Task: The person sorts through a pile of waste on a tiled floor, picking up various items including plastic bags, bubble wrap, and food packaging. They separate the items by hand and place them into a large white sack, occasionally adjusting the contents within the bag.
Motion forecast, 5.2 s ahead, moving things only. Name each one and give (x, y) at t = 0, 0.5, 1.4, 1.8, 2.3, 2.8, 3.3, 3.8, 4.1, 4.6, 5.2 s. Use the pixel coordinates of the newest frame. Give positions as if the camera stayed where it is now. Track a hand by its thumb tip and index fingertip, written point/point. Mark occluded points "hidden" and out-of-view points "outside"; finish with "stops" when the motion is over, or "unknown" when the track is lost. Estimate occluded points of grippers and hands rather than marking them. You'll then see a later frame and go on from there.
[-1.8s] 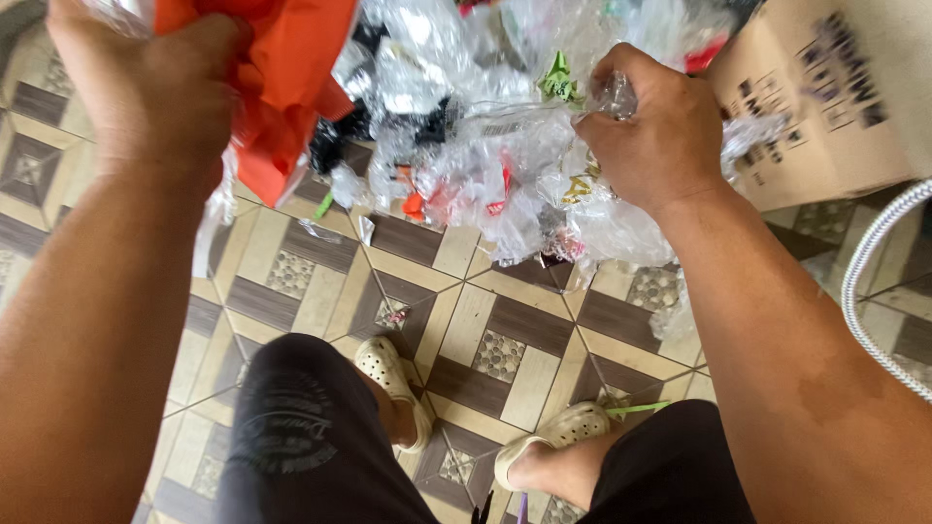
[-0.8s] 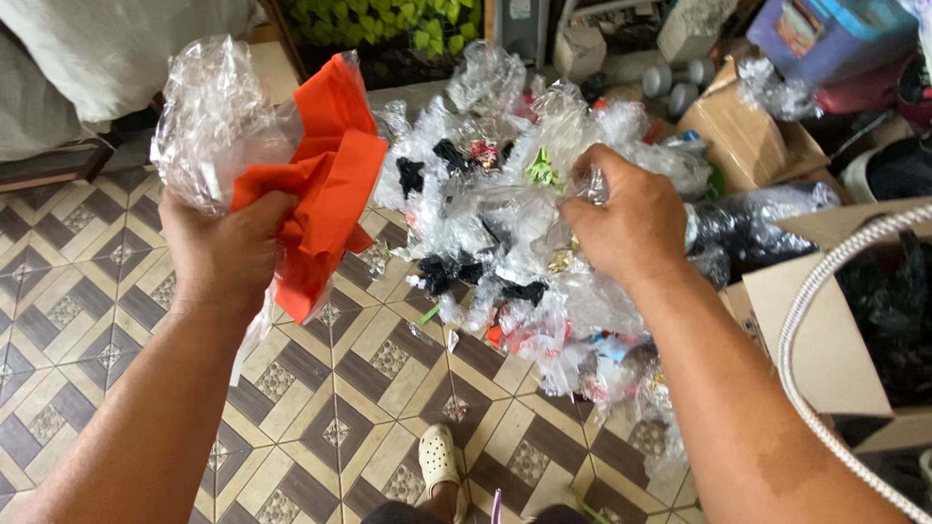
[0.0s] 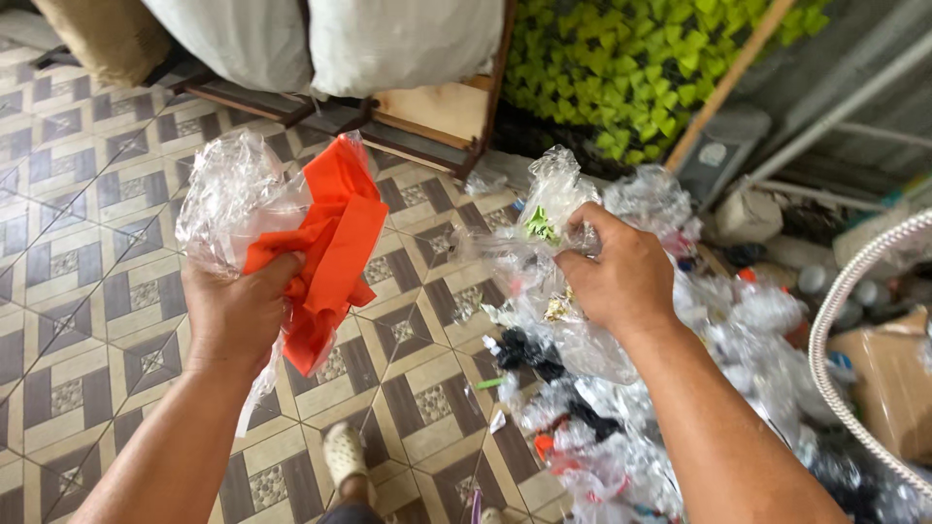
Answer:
orange bag bunched with clear plastic: (299, 233) (80, 174) outside outside outside outside outside outside outside outside outside
clear wrappers with green and gold print: (553, 262) (364, 148) outside outside outside outside outside hidden hidden hidden hidden
left hand: (294, 254)/(290, 235) (69, 184)/(62, 164) outside outside outside outside outside outside outside outside outside
right hand: (559, 256)/(573, 231) (363, 139)/(380, 119) outside outside outside outside outside outside outside outside outside

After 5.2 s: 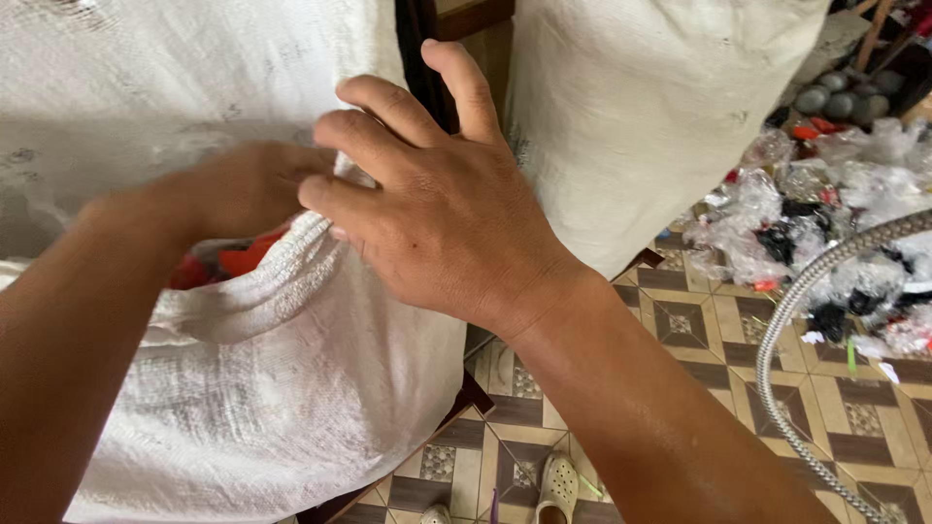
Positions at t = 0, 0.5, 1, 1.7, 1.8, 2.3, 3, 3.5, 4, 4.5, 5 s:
orange bag bunched with clear plastic: (233, 259) (125, 389) hidden hidden hidden hidden hidden hidden hidden hidden hidden
left hand: (305, 172)/(313, 136) (294, 244)/(303, 256) (650, 341)/(677, 326) outside outside outside outside outside outside outside outside
right hand: (333, 211)/(318, 204) (562, 284)/(584, 200) (917, 426)/outside outside outside outside outside outside outside outside outside

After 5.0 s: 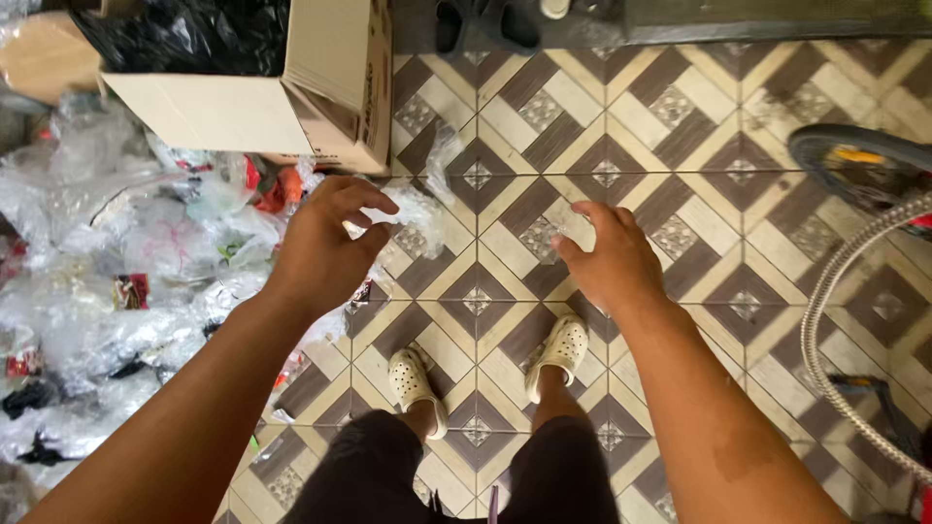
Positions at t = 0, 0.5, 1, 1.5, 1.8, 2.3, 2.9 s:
small clear plastic scrap: (561, 233) (561, 233) (522, 292) (357, 251) (351, 263) (348, 274) hidden
crumpled translucent plastic bunch: (415, 215) (415, 215) (415, 215) (415, 215) (410, 278) (361, 292) (330, 272)
long clear plastic bag: (441, 157) (441, 157) (441, 157) (441, 157) (441, 157) (441, 157) (471, 217)
left hand: (385, 232)/(390, 211) (415, 221)/(416, 208) (383, 254)/(384, 246) (372, 257)/(361, 227) (360, 264)/(354, 253) (357, 285)/(344, 251) (314, 274)/(314, 256)
right hand: (557, 240)/(579, 206) (503, 276)/(516, 257) (481, 299)/(495, 281) (391, 234)/(366, 237) (423, 302)/(430, 296) (358, 254)/(347, 259) (484, 285)/(480, 247)

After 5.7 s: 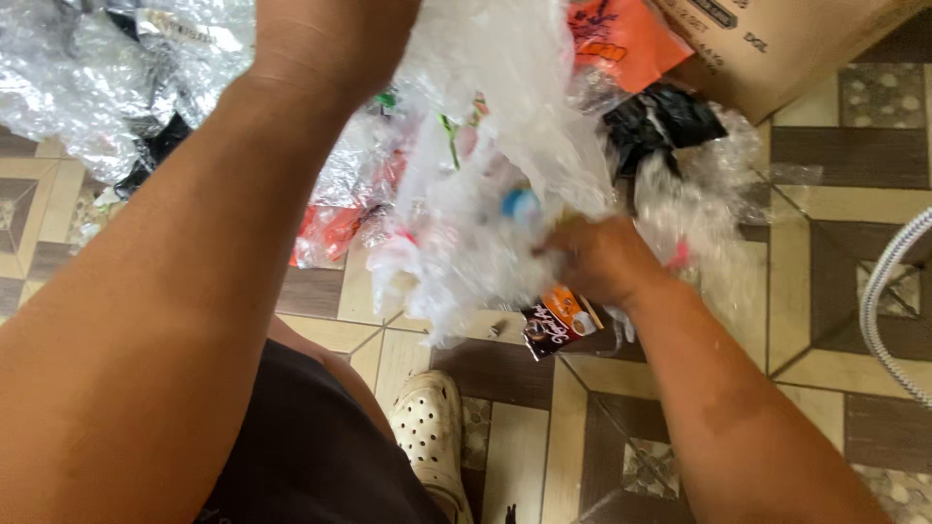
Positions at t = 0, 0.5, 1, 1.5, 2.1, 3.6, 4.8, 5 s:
clear plastic wrap with gold lettering: (532, 240) (475, 85) hidden hidden hidden hidden outside outside
right hand: (560, 270)/(539, 254) (561, 127)/(515, 64) (798, 39)/outside unknown

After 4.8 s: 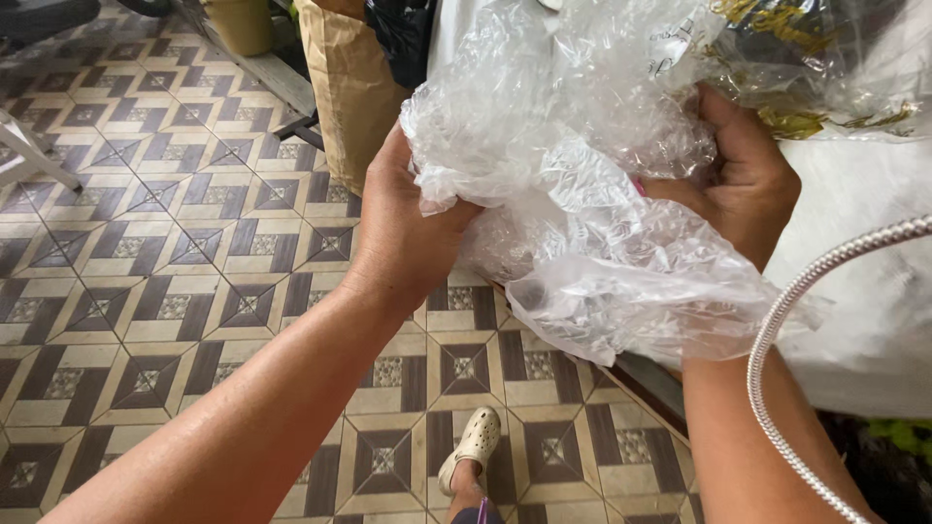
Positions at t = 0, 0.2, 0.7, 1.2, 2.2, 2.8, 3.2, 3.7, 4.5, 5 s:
crumpled translucent plastic bunch: (481, 131) (488, 35) outside outside (699, 8) outside outside outside hidden hidden
long clear plastic bag: (641, 277) (634, 168) outside outside hidden hidden hidden hidden hidden hidden
clear plastic wrap with gold lettering: (714, 58) outside outside outside (771, 39) outside (723, 23) outside outside hidden
left hand: (501, 183)/(473, 110) (503, 91)/(478, 20) outside outside (690, 19)/outside (637, 25)/outside outside outside outside (737, 78)/(751, 67)
right hand: (619, 170)/(683, 88) (616, 71)/(664, 4) outside outside (755, 65)/(765, 70) outside (655, 67)/(661, 56) outside outside (892, 148)/outside

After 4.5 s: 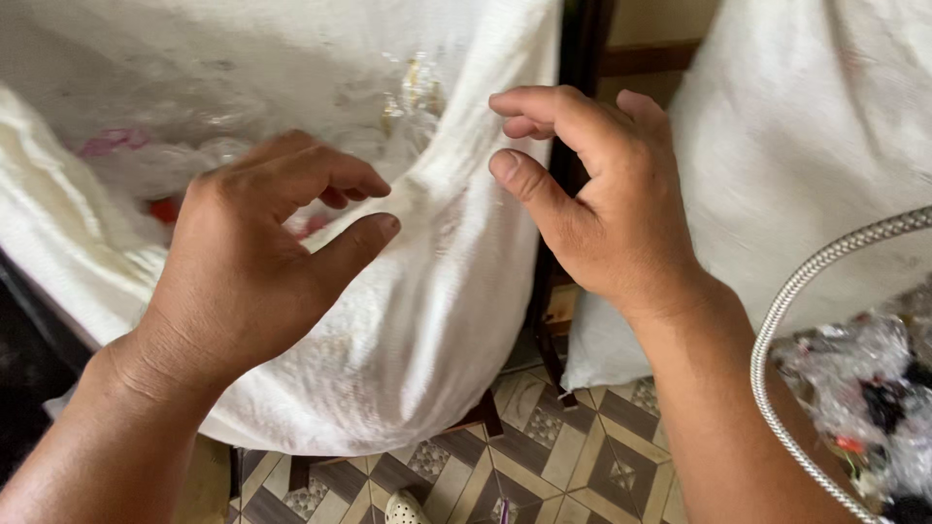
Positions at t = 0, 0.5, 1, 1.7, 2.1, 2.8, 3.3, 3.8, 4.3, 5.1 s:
left hand: (392, 226)/(377, 195) (590, 332)/(586, 307) (792, 384)/(791, 365) outside outside outside outside outside outside outside
right hand: (484, 165)/(493, 110) (792, 333)/(848, 272) outside outside outside outside outside outside outside outside

